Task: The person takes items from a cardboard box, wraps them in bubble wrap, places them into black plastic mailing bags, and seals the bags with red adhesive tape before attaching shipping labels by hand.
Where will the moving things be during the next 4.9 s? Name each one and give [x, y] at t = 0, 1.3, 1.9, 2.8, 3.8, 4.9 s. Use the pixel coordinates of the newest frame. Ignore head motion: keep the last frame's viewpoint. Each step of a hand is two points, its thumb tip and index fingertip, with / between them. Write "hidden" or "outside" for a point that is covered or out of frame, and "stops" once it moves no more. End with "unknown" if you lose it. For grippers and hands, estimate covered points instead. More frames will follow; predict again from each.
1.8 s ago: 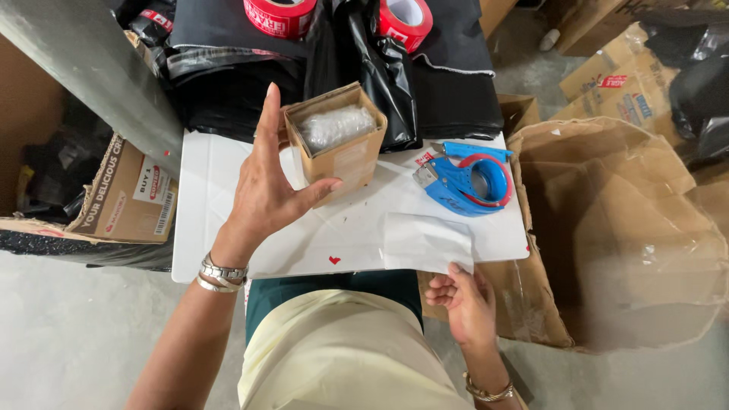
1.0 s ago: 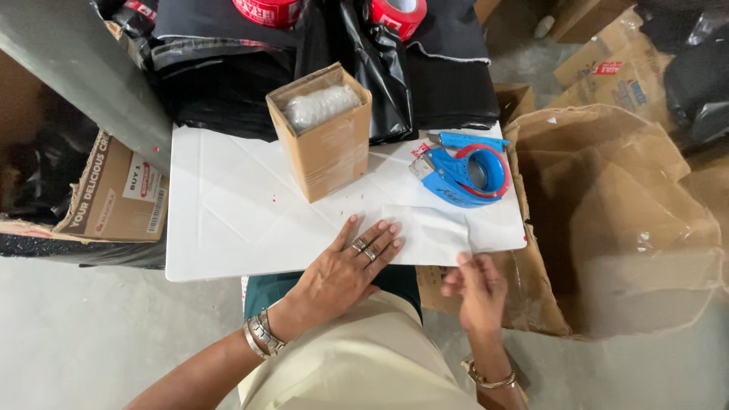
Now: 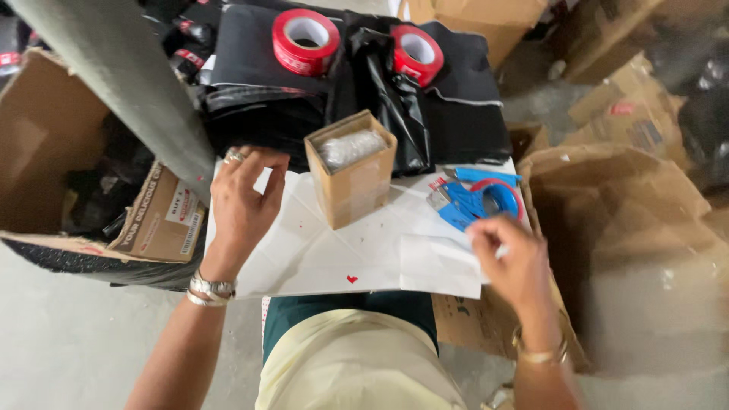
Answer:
black plastic mailing bag: hidden [460, 136] [471, 136] [447, 244] [328, 289] [329, 292]
left hand: [277, 168]/[279, 164] [310, 228]/[313, 221] [315, 231]/[317, 222] [407, 188]/[447, 206] [324, 245]/[340, 198] [320, 247]/[320, 251]
right hand: [475, 231]/[476, 228] [474, 125]/[467, 122] [489, 116]/[489, 115] [417, 370]/[409, 361] [426, 234]/[426, 234] [404, 279]/[411, 272]

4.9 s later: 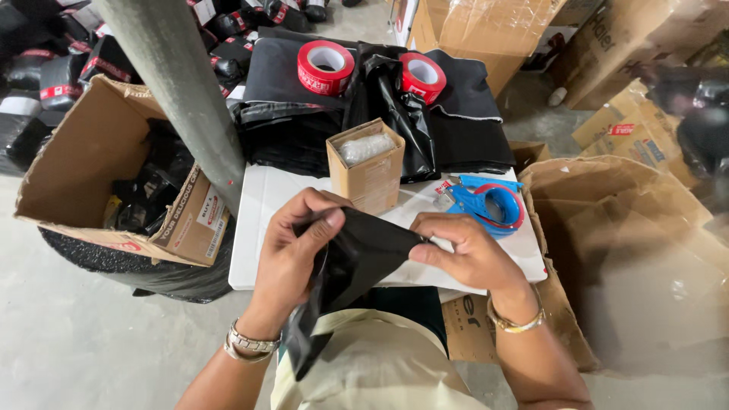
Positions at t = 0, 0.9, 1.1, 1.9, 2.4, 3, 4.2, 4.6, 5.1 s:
black plastic mailing bag: [347, 262] [376, 218] [383, 227] [384, 245] [385, 266] [340, 230] [443, 231] [406, 165] [370, 187]
left hand: [342, 218]/[342, 222] [324, 146]/[323, 156] [342, 164]/[340, 172] [341, 175]/[344, 179] [344, 186]/[340, 188] [342, 200]/[339, 193] [324, 193]/[346, 160] [336, 63]/[333, 55] [352, 284]/[358, 276]
right hand: [413, 254]/[419, 249] [409, 125]/[399, 115] [410, 146]/[415, 152] [423, 180]/[416, 178] [433, 191]/[421, 191] [427, 212]/[418, 194] [585, 216]/[592, 180] [519, 91]/[520, 76] [449, 252]/[431, 243]

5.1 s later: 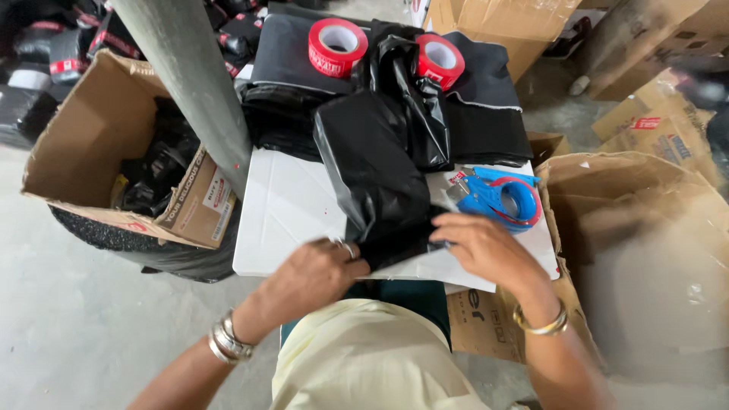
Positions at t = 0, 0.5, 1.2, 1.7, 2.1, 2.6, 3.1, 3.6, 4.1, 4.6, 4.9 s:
black plastic mailing bag: [376, 177] [379, 200] [373, 208] [361, 209] [354, 211] [348, 210] [340, 219] [347, 235] [348, 236] [337, 237] [333, 229]
left hand: [354, 276]/[360, 268] [360, 254]/[334, 246] [370, 266]/[363, 287] [359, 282]/[360, 297] [345, 285]/[339, 303] [330, 284]/[331, 298] [297, 272]/[291, 284] [295, 280]/[288, 277] [301, 309]/[283, 292] [291, 323]/[280, 301] [282, 325]/[277, 301]
right hand: [455, 247]/[437, 236] [412, 302]/[407, 282] [407, 251]/[408, 236] [371, 273]/[367, 268] [381, 260]/[373, 255] [353, 274]/[354, 265] [393, 284]/[404, 227] [426, 297]/[417, 275] [418, 281]/[416, 258] [333, 318]/[335, 310] [293, 350]/[296, 333]

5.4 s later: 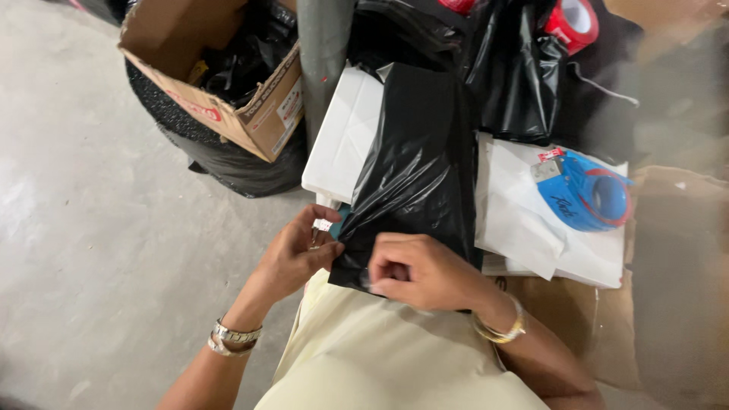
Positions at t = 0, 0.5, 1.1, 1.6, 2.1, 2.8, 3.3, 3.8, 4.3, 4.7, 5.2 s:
black plastic mailing bag: [416, 182] [416, 194] [418, 193] [438, 189] [424, 156] [431, 144] [461, 135] [472, 147] [442, 142] [442, 142] [404, 167]
blue tape dispenser with red tape: [584, 191] [584, 191] [584, 191] [584, 191] [584, 191] [584, 191] [584, 191] [592, 195] [564, 210] [583, 203] [508, 198]
left hand: [340, 250]/[339, 223] [332, 243]/[334, 216] [361, 207]/[404, 194] [348, 215]/[395, 194] [378, 113]/[363, 136] [416, 156]/[393, 117] [440, 189]/[474, 124] [481, 167]/[484, 95] [549, 200]/[554, 178] [535, 97]/[537, 98] [393, 102]/[399, 101]
right hand: [382, 287]/[391, 281] [709, 323]/outside [482, 236]/[447, 208] [486, 251]/[485, 208] [479, 135]/[494, 164] [429, 173]/[472, 132] [513, 197]/[522, 181] [576, 224]/[605, 209] [561, 256]/[594, 237] [615, 249]/[624, 211] [543, 198]/[538, 177]

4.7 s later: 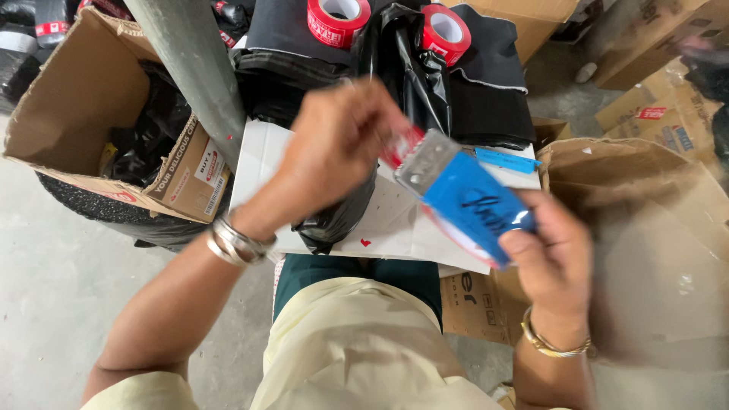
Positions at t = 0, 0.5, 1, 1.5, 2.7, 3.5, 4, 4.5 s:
black plastic mailing bag: [336, 216] [333, 198] [340, 187] [302, 178] [393, 225] [358, 188] [350, 180] [349, 173]
blue tape dispenser with red tape: [467, 203] [420, 207] [416, 207] [495, 256] hidden [514, 186] [519, 191] [519, 191]
white shipping label: [439, 248] [439, 248] [439, 248] [439, 248] [439, 248] [439, 248] [461, 234] [509, 199]
left hand: [389, 125]/[390, 126] [304, 142]/[309, 139] [341, 188]/[319, 137] [286, 170]/[273, 143] [338, 185]/[372, 186] [391, 263]/[388, 236] [366, 214]/[394, 180] [376, 224]/[392, 203]
right hand: [498, 238]/[500, 201] [446, 201]/[439, 183] [434, 204]/[427, 189] [515, 253]/[505, 232] [444, 199]/[455, 166] [492, 212]/[506, 191] [456, 267]/[454, 235] [518, 223]/[507, 208]

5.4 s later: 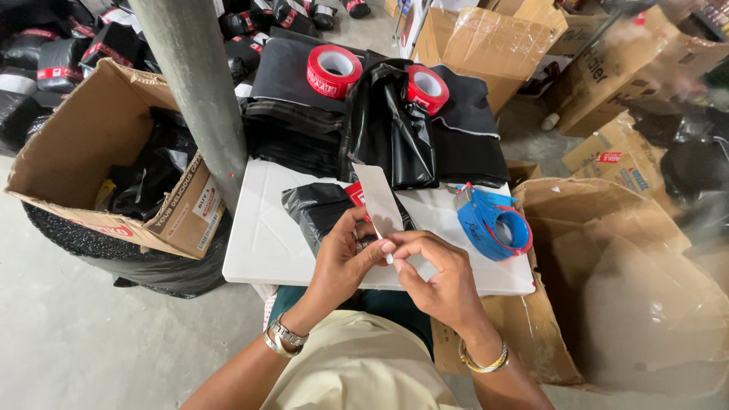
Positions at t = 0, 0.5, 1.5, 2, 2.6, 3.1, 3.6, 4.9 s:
black plastic mailing bag: [325, 213] [325, 213] [325, 213] [340, 233] [344, 231] [336, 235] [342, 233] hidden
white shipping label: [378, 205] [397, 201] [394, 191] [354, 212] [356, 209] [359, 217] [362, 223] hidden
translucent label backing sheet: hidden hidden [400, 163] [388, 168] [606, 224] hidden hidden hidden
left hand: [389, 244]/[382, 209] [392, 242]/[384, 210] [329, 222]/[345, 218] [325, 257]/[333, 243] [392, 226]/[393, 188] [367, 218]/[367, 182] [331, 218]/[298, 178] [518, 243]/[532, 236]
right hand: [402, 263]/[400, 255] [402, 260]/[402, 255] [420, 214]/[418, 203] [415, 170]/[409, 167] [579, 256]/[609, 232] [331, 194]/[332, 155] [381, 199]/[384, 179] [474, 269]/[474, 260]

